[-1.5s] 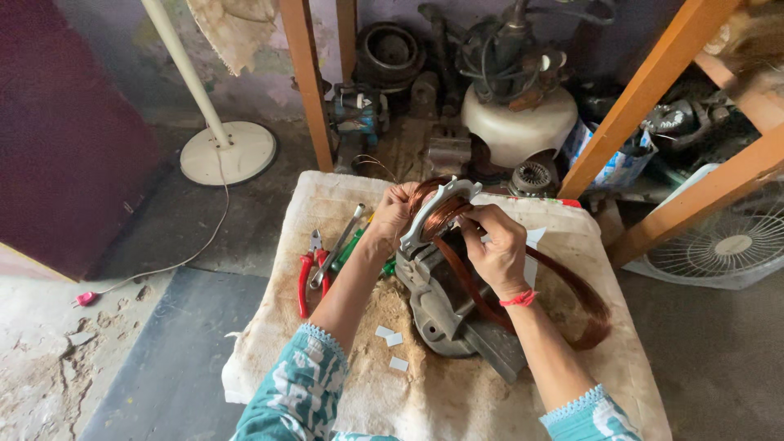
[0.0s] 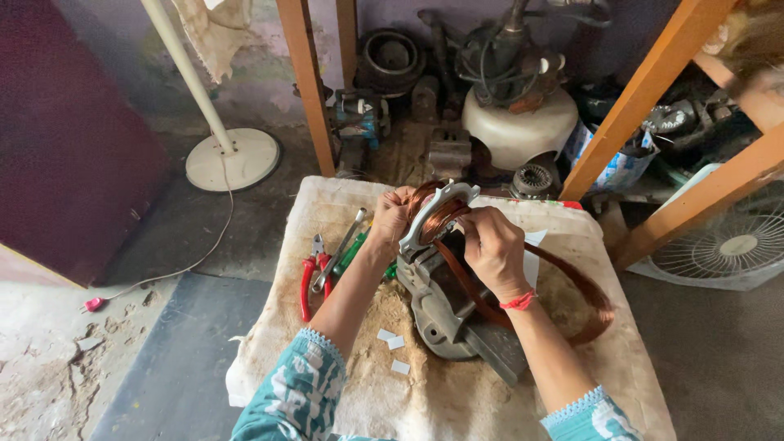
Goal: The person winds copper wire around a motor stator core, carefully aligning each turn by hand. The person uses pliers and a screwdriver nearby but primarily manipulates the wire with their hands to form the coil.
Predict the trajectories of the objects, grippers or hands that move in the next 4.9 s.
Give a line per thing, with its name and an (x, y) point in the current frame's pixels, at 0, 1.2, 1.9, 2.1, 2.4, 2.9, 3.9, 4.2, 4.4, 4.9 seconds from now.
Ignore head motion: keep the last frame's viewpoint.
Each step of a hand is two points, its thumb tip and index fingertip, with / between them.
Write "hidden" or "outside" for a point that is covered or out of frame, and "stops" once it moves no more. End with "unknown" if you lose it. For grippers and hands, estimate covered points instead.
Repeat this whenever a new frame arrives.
loose copper wire coil: (570, 274) (563, 298) (554, 288) (550, 287) (552, 287) (558, 286) (549, 290) stops
left hand: (426, 202)/(424, 199) (433, 193)/(435, 196) stops
right hand: (468, 218)/(468, 216) (475, 228)/(478, 225) (466, 218)/(467, 219) (467, 217)/(473, 218) (456, 221)/(470, 212) (453, 212)/(469, 204) (460, 215)/(470, 210) (465, 216)/(474, 211) (458, 222)/(476, 205) (456, 210)/(482, 193)

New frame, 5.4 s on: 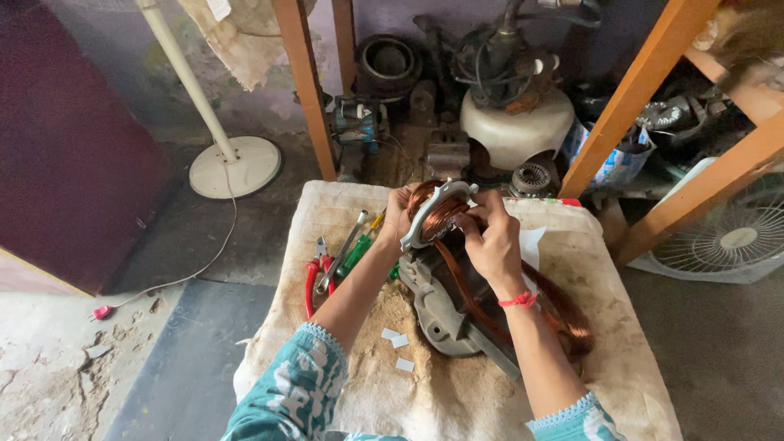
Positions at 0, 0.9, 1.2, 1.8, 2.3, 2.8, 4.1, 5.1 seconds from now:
loose copper wire coil: (548, 288) (554, 284) (565, 285) (555, 282) (550, 303) (505, 242) (524, 261) (542, 278)
right hand: (459, 214)/(473, 200) (475, 221)/(478, 207) (472, 223)/(472, 216) (463, 219)/(464, 212) (468, 222)/(466, 222) (504, 243)/(496, 238) (433, 241)/(433, 239) (468, 211)/(469, 207)

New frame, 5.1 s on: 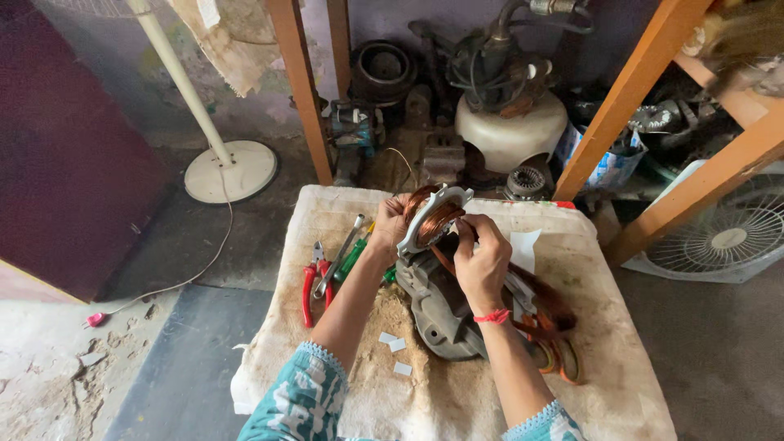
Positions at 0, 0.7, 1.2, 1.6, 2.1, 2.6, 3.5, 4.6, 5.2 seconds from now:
loose copper wire coil: (537, 287) (540, 285) (536, 283) (536, 288) (542, 290) (540, 305) (550, 307) (491, 263) (491, 263)
small white insulation paper piece: (387, 338) (387, 338) (387, 338) (387, 338) (387, 338) (387, 338) (387, 338) (387, 338) (404, 321)
right hand: (463, 220)/(464, 217) (440, 216)/(470, 191) (450, 211)/(470, 190) (460, 224)/(470, 192) (456, 222)/(471, 191) (455, 222)/(469, 191) (465, 229)/(471, 197) (442, 326)/(442, 314) (378, 347)/(386, 336)

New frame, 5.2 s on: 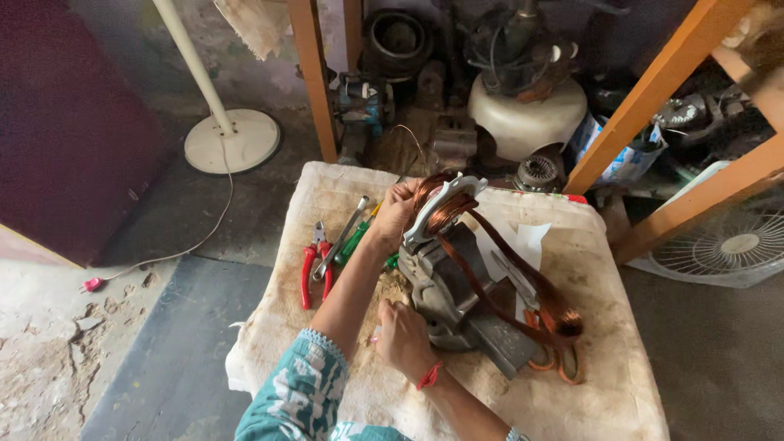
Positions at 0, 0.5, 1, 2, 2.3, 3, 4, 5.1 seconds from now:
small white insulation paper piece: (404, 308) (422, 293) (474, 263) (474, 256) (465, 266) (467, 216) hidden hidden
left hand: (434, 192)/(440, 191) (378, 265)/(383, 258) (460, 256)/(469, 254) (463, 257)/(464, 243) (455, 262)/(463, 256) (381, 210)/(381, 202) (441, 187)/(446, 195) (443, 189)/(451, 195)
right hand: (375, 331)/(384, 320) (425, 299)/(419, 294) (484, 268)/(482, 260) (473, 261)/(477, 255) (467, 266)/(472, 265) (483, 220)/(486, 221) (471, 218)/(473, 215) (474, 218)/(474, 214)

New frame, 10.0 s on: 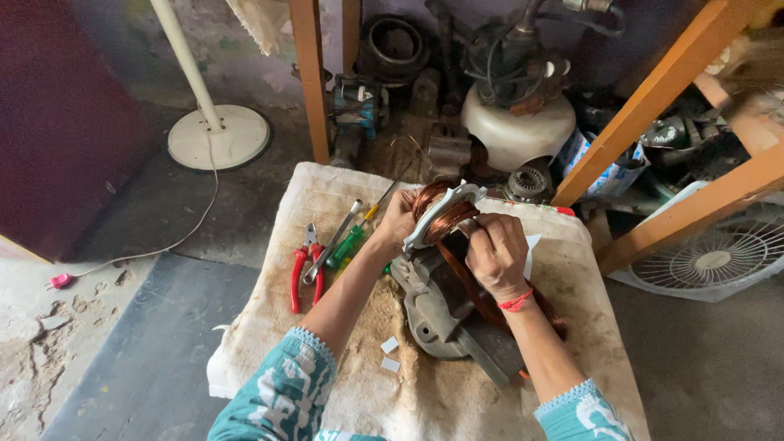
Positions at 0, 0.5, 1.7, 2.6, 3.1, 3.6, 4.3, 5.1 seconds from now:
left hand: (445, 206)/(448, 204) (445, 206)/(450, 203) (445, 205)/(449, 206) (444, 199)/(449, 203) (439, 200)/(430, 197) (440, 199)/(447, 208) (438, 199)/(444, 206) (428, 192)/(437, 193)
right hand: (472, 224)/(476, 233) (477, 226)/(473, 225) (473, 223)/(469, 220) (470, 221)/(470, 219) (457, 219)/(482, 182) (461, 227)/(460, 181) (455, 219)/(461, 186) (464, 215)/(458, 188)

